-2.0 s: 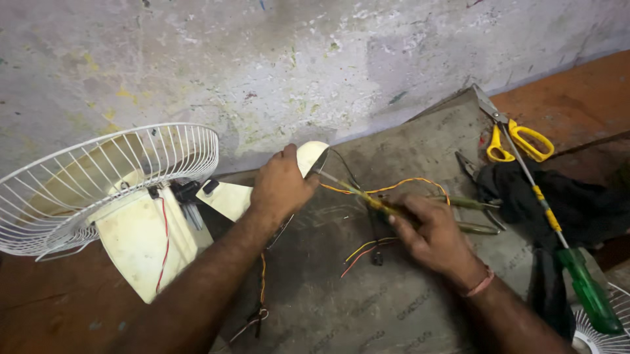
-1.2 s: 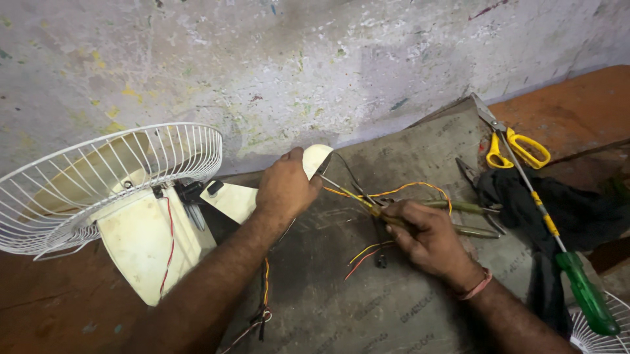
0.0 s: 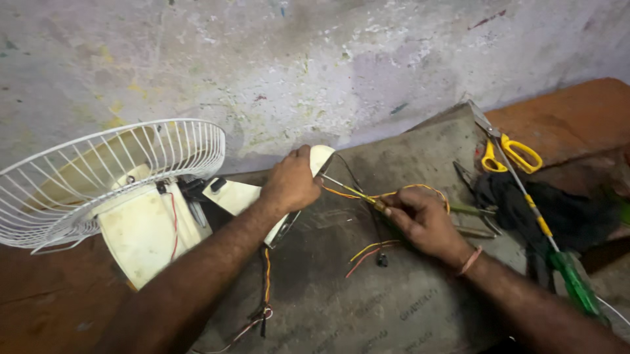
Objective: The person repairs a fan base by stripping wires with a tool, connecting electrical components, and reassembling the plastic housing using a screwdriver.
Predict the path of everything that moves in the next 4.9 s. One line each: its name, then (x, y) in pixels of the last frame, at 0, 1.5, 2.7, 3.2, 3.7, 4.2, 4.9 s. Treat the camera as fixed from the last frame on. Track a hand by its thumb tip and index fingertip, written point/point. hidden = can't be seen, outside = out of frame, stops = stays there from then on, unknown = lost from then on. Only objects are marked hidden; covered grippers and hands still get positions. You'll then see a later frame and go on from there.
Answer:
yellow-handled screwdriver: (375, 203) (383, 200) (386, 203) (382, 202) (383, 200) (386, 198) (422, 177)
left hand: (320, 180)/(305, 153) (325, 178)/(310, 153) (326, 178)/(310, 153) (325, 177)/(309, 152) (321, 176)/(325, 155) (320, 185)/(327, 166) (325, 178)/(325, 166)
right hand: (389, 213)/(386, 208) (392, 210)/(396, 205) (406, 201)/(400, 207) (394, 206)/(392, 215) (394, 205)/(395, 204) (396, 206)/(398, 200) (420, 181)/(421, 173)

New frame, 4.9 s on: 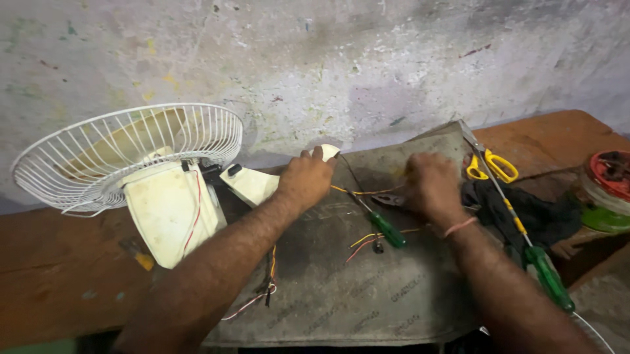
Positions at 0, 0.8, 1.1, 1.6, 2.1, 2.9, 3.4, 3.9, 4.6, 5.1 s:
white table fan with cream base: (199, 184) (201, 187) (204, 184) (207, 180) (209, 176) (209, 176) (202, 176) stops
yellow-handled screwdriver: (411, 177) (385, 158) (388, 159) (388, 158) (388, 154) (387, 170) (387, 171) (385, 173) stops
left hand: (326, 173)/(326, 163) (333, 173)/(330, 168) (335, 169)/(332, 166) (331, 173)/(328, 171) (359, 203)/(361, 188) (356, 181)/(340, 161) (350, 176)/(339, 159) stops
right hand: (410, 181)/(411, 173) (389, 162)/(393, 156) (391, 163)/(395, 156) (393, 163)/(396, 155) (394, 160)/(399, 154) (396, 176)/(396, 173) (391, 180)/(393, 173) stops

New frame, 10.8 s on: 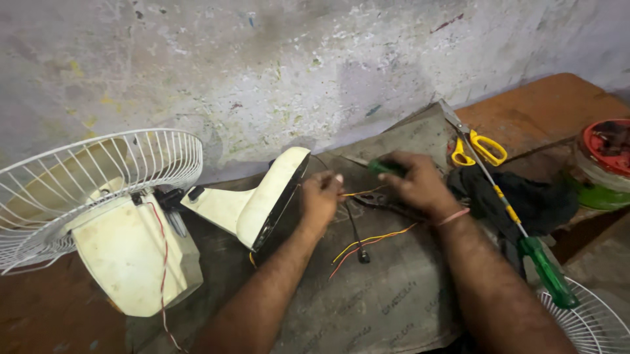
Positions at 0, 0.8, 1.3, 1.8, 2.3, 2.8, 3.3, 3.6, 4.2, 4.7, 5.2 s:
short green-handled screwdriver: (379, 166) (353, 177) (356, 177) (354, 176) (353, 176) (352, 177) (352, 177) stops
left hand: (338, 173)/(335, 173) (331, 168)/(319, 157) (344, 172)/(334, 160) (299, 175)/(313, 152) (298, 182)/(313, 157) (297, 180)/(315, 158) (297, 181)/(315, 159) (297, 180)/(314, 158) stops
right hand: (384, 176)/(382, 160) (362, 183)/(361, 175) (361, 179)/(360, 172) (359, 183)/(361, 172) (356, 185)/(357, 172) (358, 181)/(358, 173) (358, 179)/(357, 172) (356, 185)/(356, 173) (357, 190)/(357, 171) (357, 189)/(362, 174) (354, 184)/(360, 175)

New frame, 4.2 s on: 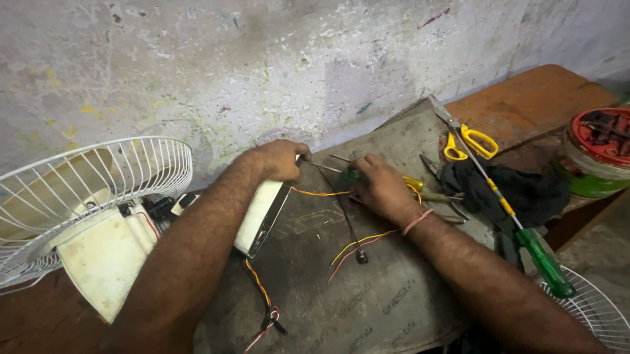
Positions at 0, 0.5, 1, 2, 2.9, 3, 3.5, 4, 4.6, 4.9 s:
right hand: (355, 187)/(353, 168) (354, 186)/(359, 170) (351, 180)/(356, 171) (351, 169)/(357, 174) (344, 179)/(355, 170) stops

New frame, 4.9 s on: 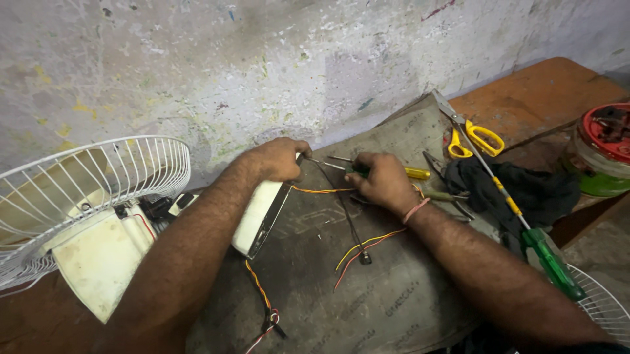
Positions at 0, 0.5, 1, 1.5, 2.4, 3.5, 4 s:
white table fan with cream base: (145, 219) (146, 219) (149, 216) (141, 220) (126, 204) (121, 203) (142, 212)
short green-handled screwdriver: (353, 171) (355, 171) (361, 168) (355, 155) (361, 181) stops
left hand: (294, 177)/(309, 158) (295, 176)/(308, 157) (298, 176)/(310, 151) (285, 162)/(293, 108) (271, 155)/(275, 95) (252, 139)/(254, 99) (273, 142)/(273, 108)
right hand: (349, 178)/(358, 169) (351, 180)/(359, 166) (352, 179)/(361, 165) (332, 159)/(334, 148) (290, 126)/(281, 123) (317, 133)/(324, 112) (453, 235)/(466, 228)

